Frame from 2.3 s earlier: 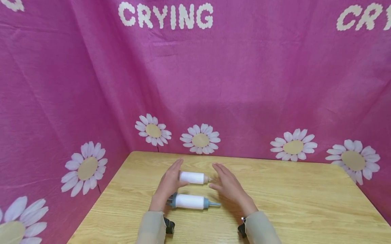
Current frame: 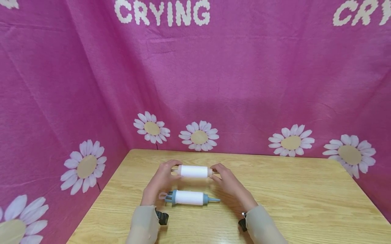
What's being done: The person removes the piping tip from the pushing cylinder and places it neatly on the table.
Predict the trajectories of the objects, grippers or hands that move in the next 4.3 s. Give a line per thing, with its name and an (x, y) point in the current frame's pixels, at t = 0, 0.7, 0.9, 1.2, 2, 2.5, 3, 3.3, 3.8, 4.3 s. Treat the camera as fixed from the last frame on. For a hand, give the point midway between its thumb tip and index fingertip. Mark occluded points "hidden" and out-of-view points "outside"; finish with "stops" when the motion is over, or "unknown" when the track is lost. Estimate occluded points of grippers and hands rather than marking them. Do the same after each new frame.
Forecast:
white piping cylinder with pink plunger: (194, 171) (210, 172) (216, 174) (225, 176) (232, 179) (233, 181) stops
pink screw ring: (210, 172) (228, 174) (235, 174) (245, 178) (252, 181) (252, 183) stops
slender pink piping tip: (215, 173) (234, 175) (241, 175) (251, 179) hidden hidden (260, 186) (259, 185) (258, 186) hidden
left hand: (186, 168) (201, 169) (207, 170) (215, 173) (221, 176) (222, 178) stops
right hand: (211, 171) (229, 172) (235, 173) (244, 176) (253, 173) (252, 181) (251, 183) (249, 182) (248, 183) (251, 181)

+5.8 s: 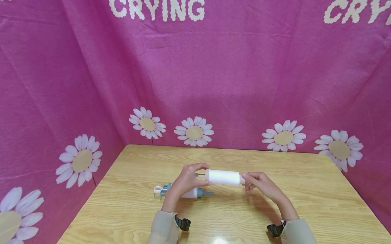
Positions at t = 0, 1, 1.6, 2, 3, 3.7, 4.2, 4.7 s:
white piping cylinder with pink plunger: (223, 177) (221, 177) (221, 177) (220, 177) (218, 175) (217, 179) (215, 179) (214, 180)

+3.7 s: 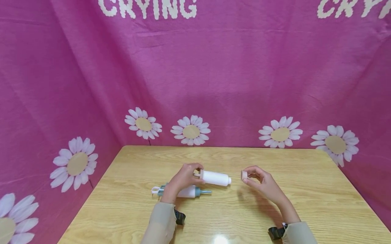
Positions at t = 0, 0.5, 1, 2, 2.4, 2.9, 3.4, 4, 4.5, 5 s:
pink screw ring: (244, 176) (244, 176) (242, 177) (242, 176) (237, 177) (232, 180) (229, 180) (226, 178) (226, 180) (226, 184)
slender pink piping tip: (252, 176) (251, 177) (250, 177) (249, 177) (245, 178) (238, 181) (235, 181) (234, 181) (234, 182) (232, 186)
left hand: (207, 174) (205, 174) (204, 175) (209, 168) (218, 173) (227, 177) (230, 178) (227, 175) (226, 178) (226, 183)
right hand: (244, 173) (244, 174) (242, 175) (241, 174) (237, 175) (232, 178) (231, 178) (237, 178) (237, 181) (234, 183)

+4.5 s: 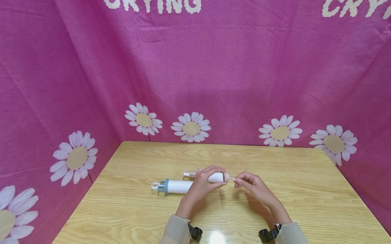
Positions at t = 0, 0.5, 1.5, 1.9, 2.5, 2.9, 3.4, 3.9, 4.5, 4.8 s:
pink screw ring: (227, 177) (226, 181) (227, 181) (229, 181) (239, 179) (247, 180) (261, 182) (269, 181) stops
slender pink piping tip: (234, 180) (233, 183) (222, 181) (223, 181) (223, 179) (226, 178) (233, 179) (239, 178) stops
left hand: (227, 175) (226, 180) (225, 180) (224, 179) (222, 177) (226, 176) (233, 176) (238, 176) stops
right hand: (237, 178) (234, 180) (225, 180) (227, 178) (238, 176) (246, 176) (259, 178) (267, 178) stops

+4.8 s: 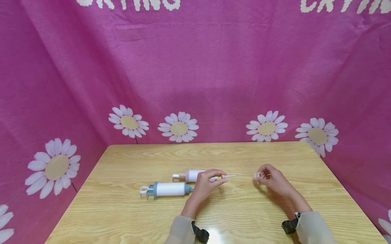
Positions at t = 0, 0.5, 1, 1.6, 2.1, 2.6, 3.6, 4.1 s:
slender pink piping tip: (228, 176) (228, 177) (232, 178) (236, 178) stops
left hand: (228, 175) (228, 176) (232, 178) (236, 178) (237, 179) (236, 180) (234, 169) (211, 169)
right hand: (257, 174) (258, 177) (258, 177) (258, 178) (259, 178) (259, 178) (257, 168) (229, 169)

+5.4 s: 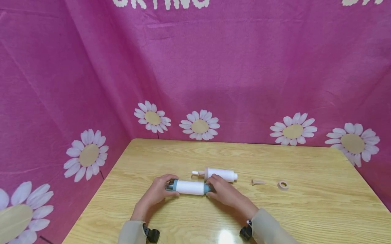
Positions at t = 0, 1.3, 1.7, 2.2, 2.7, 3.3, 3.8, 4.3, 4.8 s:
white and blue piping syringe: (190, 188) (220, 182) (232, 184) (230, 184) stops
left hand: (183, 183) (209, 178) (219, 179) (218, 179) (218, 180) stops
right hand: (208, 186) (239, 182) (251, 183) (251, 180) (249, 184) (247, 185) (249, 181) (246, 185) (247, 181)

